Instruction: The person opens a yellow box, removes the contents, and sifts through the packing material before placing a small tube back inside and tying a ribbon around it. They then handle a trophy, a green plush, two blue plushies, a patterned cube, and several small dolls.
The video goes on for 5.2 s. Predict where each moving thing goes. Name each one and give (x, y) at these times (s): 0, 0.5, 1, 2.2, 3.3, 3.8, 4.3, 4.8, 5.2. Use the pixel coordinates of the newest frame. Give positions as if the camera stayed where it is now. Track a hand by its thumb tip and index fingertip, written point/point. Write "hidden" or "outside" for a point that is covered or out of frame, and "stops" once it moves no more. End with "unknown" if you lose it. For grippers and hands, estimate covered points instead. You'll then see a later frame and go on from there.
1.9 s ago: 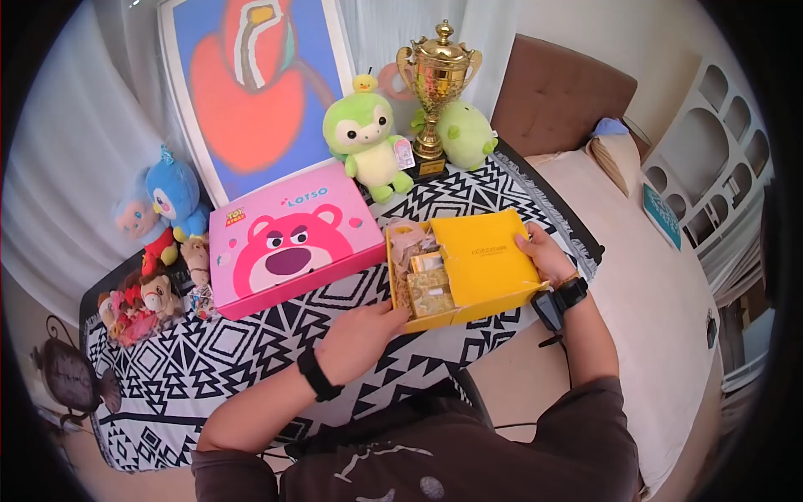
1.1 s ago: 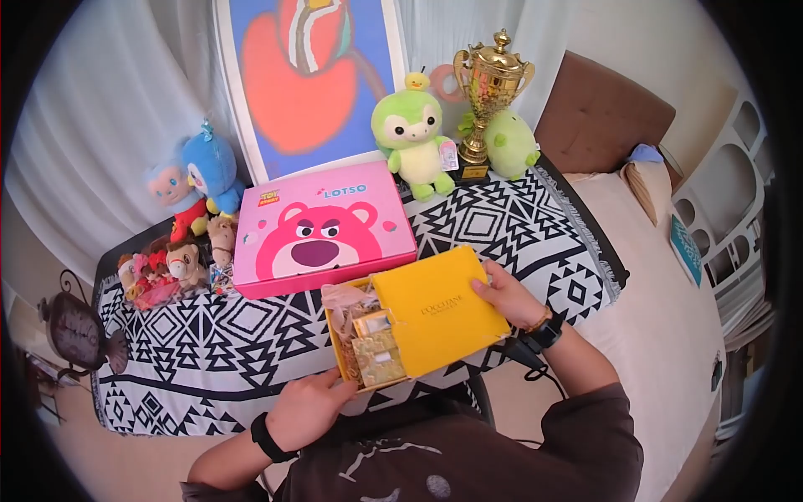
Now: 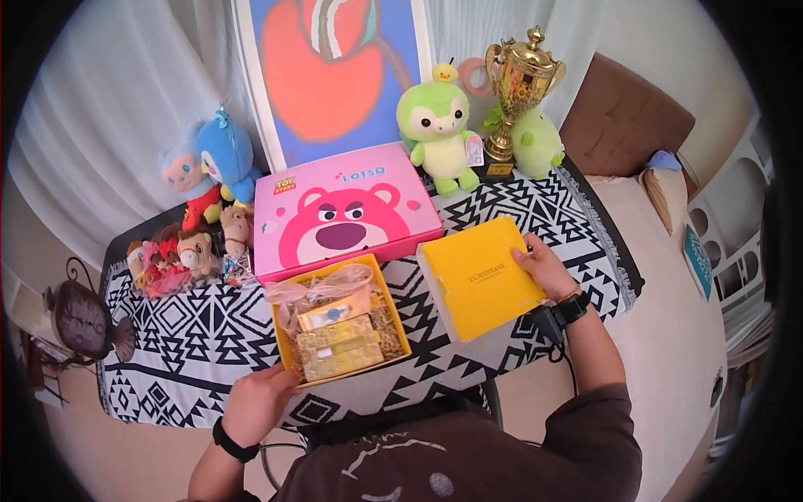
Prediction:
yellow box tray: (339, 321) (333, 325) (306, 332) stops
yellow L'Occitane box sleeve: (484, 276) (457, 286) (439, 293) stops
pink ribbon bow: (317, 290) (314, 292) (307, 292) (302, 248) (273, 201) stops
clump of tan shredded packing paper: (383, 329) (381, 333) (357, 328) stops
white paper scrap: hidden hidden hidden hidden (312, 290) (312, 290) (312, 290) (283, 272) (277, 237)
white paper scrap: hidden hidden hidden hidden (290, 312) (285, 214) stops
white paper scrap: hidden hidden hidden hidden (353, 273) (315, 218) stops
left hand: (297, 392)/(292, 387) (300, 396)/(291, 381) (281, 301)/(276, 280) (294, 257)/(293, 231) (284, 303)/(281, 298) (280, 259)/(278, 240) (290, 286)/(284, 271) (289, 284)/(282, 252) (267, 230)/(254, 210)
right hand: (513, 250)/(515, 253) (492, 269)/(487, 268) (375, 258)/(372, 249) (302, 243)/(292, 204) (364, 264)/(364, 257) (320, 276)/(315, 262) (314, 274)/(316, 265) (313, 252)/(314, 249) (334, 269)/(331, 258)

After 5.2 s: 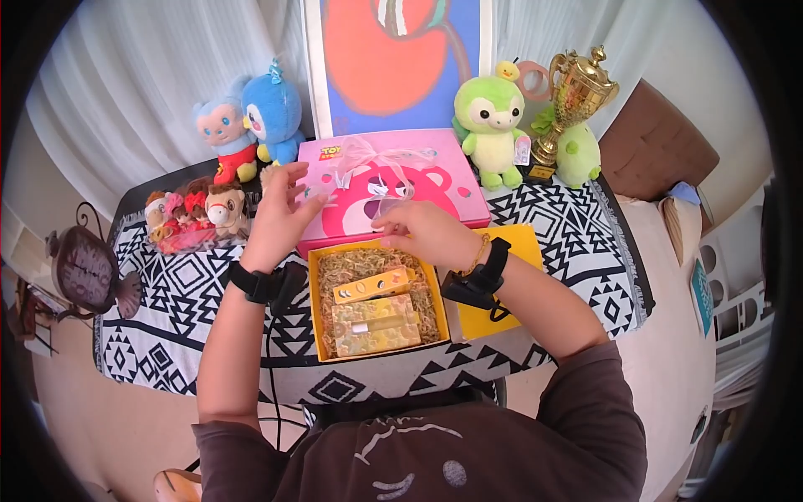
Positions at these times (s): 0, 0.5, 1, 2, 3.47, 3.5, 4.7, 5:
slim yellow hand cream carton: (371, 285) (367, 286) (433, 182) (443, 186) stops
patterned yellow perfume box: (375, 325) (375, 325) (375, 325) (375, 330) (334, 199) stops
clump of tan shredded packing paper: (415, 289) (415, 289) (415, 289) (415, 289) (379, 304) (378, 301) (380, 271) (381, 272)
pile of white paper strips: hidden hidden hidden hidden (383, 344) (383, 344) (371, 311) (368, 308)
left hand: (319, 193)/(306, 171) (312, 243)/(314, 224) (362, 332)/(358, 299) (363, 320)/(358, 300) (327, 299)/(337, 277) (325, 296)/(334, 273) (339, 284)/(335, 241) (335, 285)/(333, 242)
right hand: (385, 243)/(383, 232) (390, 289)/(378, 272) (454, 172)/(446, 158) (414, 319)/(388, 283) (424, 286)/(414, 272) (426, 283)/(416, 269) (414, 249)/(393, 227) (419, 246)/(398, 238)

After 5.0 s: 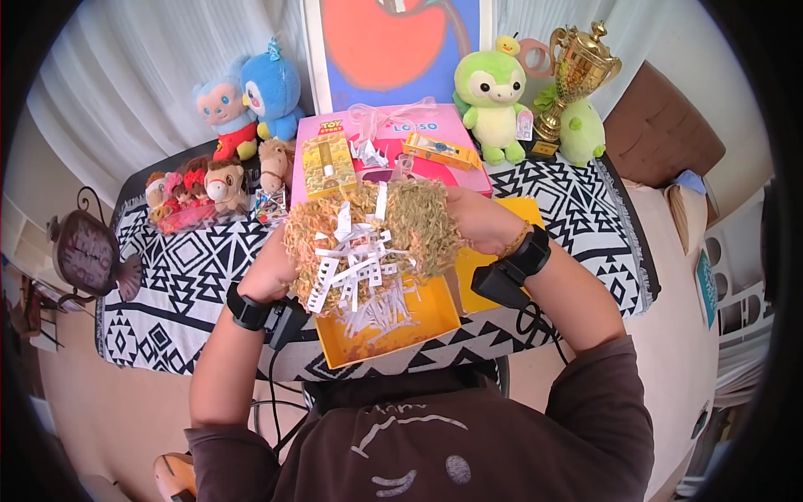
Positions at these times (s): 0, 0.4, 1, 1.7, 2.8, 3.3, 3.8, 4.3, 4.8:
clump of tan shredded packing paper: (373, 231) (369, 240) (381, 265) (369, 247) (372, 222) (375, 234) (361, 243) (368, 236) (363, 241)
pile of white paper strips: (361, 274) (368, 284) (379, 319) stops
left hand: (330, 254)/(329, 211) (328, 239)/(332, 211) (331, 261)/(357, 222) (336, 228)/(338, 192) (278, 212)/(289, 167) (315, 234)/(327, 213) (294, 227)/(311, 195) (351, 259)/(358, 172) (313, 237)/(325, 210)
right hand: (416, 212)/(395, 205) (410, 203)/(391, 213) (395, 241)/(392, 227) (387, 259)/(369, 192) (427, 199)/(415, 189) (415, 200)/(396, 181) (413, 266)/(404, 230) (381, 229)/(363, 185) (416, 226)/(406, 192)

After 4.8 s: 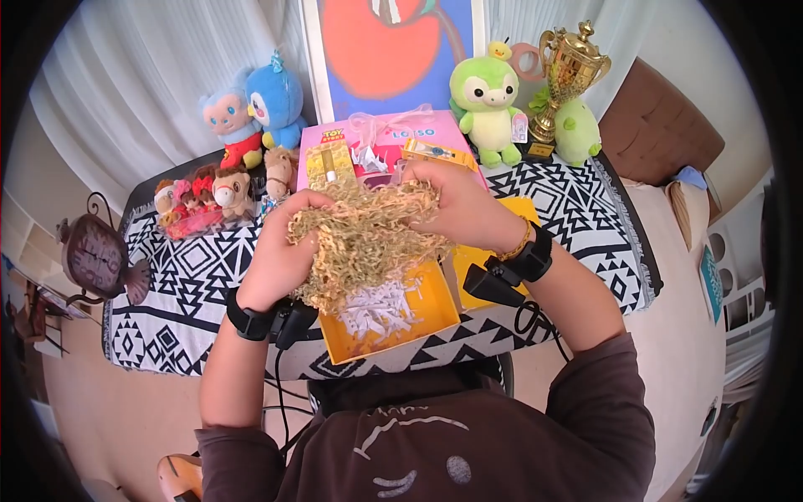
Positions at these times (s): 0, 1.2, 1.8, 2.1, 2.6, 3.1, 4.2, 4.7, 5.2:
clump of tan shredded packing paper: (364, 240) (358, 220) (373, 234) (374, 249) (370, 248) (367, 211) (370, 248) (380, 282) (384, 288)
left hand: (316, 235)/(327, 210) (291, 218)/(299, 193) (323, 294)/(336, 209) (347, 265)/(350, 200) (332, 239)/(332, 202) (294, 225)/(298, 192) (316, 241)/(325, 204) (337, 282)/(350, 261) (364, 289)/(374, 246)
right hand: (412, 224)/(403, 192) (421, 224)/(417, 197) (419, 230)/(385, 181) (408, 212)/(389, 163) (408, 229)/(384, 194) (439, 184)/(418, 158) (411, 216)/(389, 188) (423, 286)/(403, 264) (416, 273)/(393, 240)

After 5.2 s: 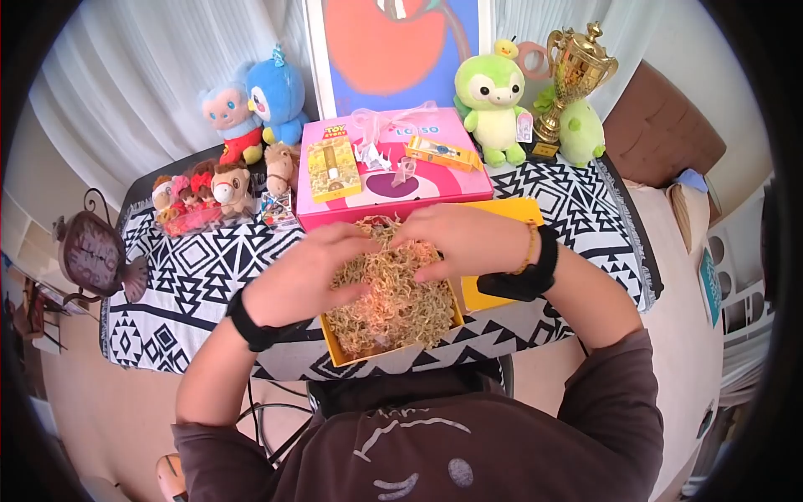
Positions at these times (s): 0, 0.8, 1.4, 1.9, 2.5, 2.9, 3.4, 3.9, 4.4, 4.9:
slim yellow hand cream carton: (443, 153) (443, 153) (443, 153) (443, 153) (443, 153) (443, 153) (440, 153) (434, 164) (393, 337) (390, 335)
clump of tan shredded packing paper: (388, 290) (389, 296) (391, 304) (395, 320) (393, 309) (402, 317) (390, 312) stops
left hand: (368, 291)/(378, 247) (366, 314)/(371, 286) (357, 327)/(367, 312) (332, 301)/(355, 272) (388, 335)/(372, 266) (387, 331)/(387, 275) (287, 240)/(282, 262) (266, 229)/(282, 268) (309, 276)/(307, 281) (366, 345)/(366, 327)
right hand: (420, 274)/(398, 240) (387, 235)/(381, 223) (436, 329)/(431, 315) (432, 303)/(405, 298) (416, 325)/(395, 264) (425, 305)/(403, 276) (448, 164)/(454, 148) (466, 187)/(467, 163) (416, 337)/(406, 309) (417, 332)/(404, 312)

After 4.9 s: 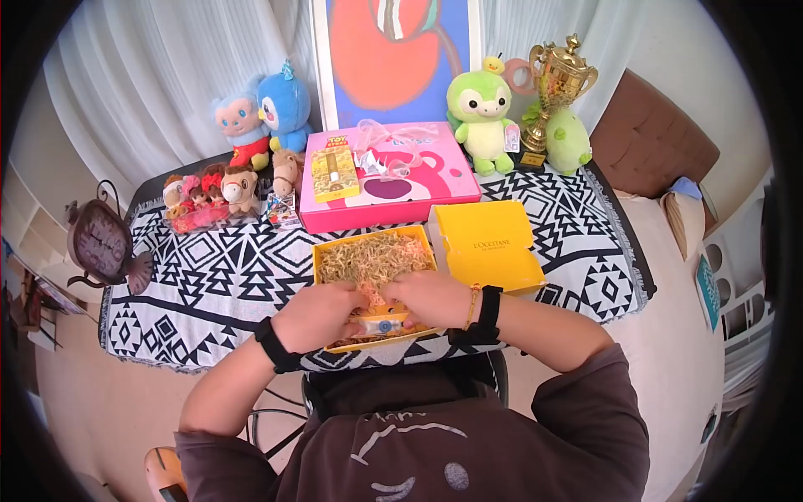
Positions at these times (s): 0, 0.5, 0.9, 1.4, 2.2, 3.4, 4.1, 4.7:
slim yellow hand cream carton: (383, 324) (381, 300) (378, 281) (380, 290) (378, 286) hidden (394, 244) (394, 244)
patterned yellow perfume box: (335, 173) (335, 173) (335, 173) (335, 173) (335, 173) (353, 267) (389, 318) (380, 316)
left hand: (359, 331)/(359, 314) (361, 327)/(365, 296) (355, 287)/(347, 276) (356, 296)/(348, 283) (351, 301)/(349, 297) (330, 291)/(344, 248) (365, 347)/(387, 296) (355, 317)/(363, 305)
right hand: (409, 323)/(397, 303) (408, 313)/(396, 288) (403, 283)/(403, 272) (401, 292)/(398, 265) (414, 292)/(405, 293) (407, 266)/(388, 202) (421, 338)/(400, 289) (417, 312)/(409, 294)

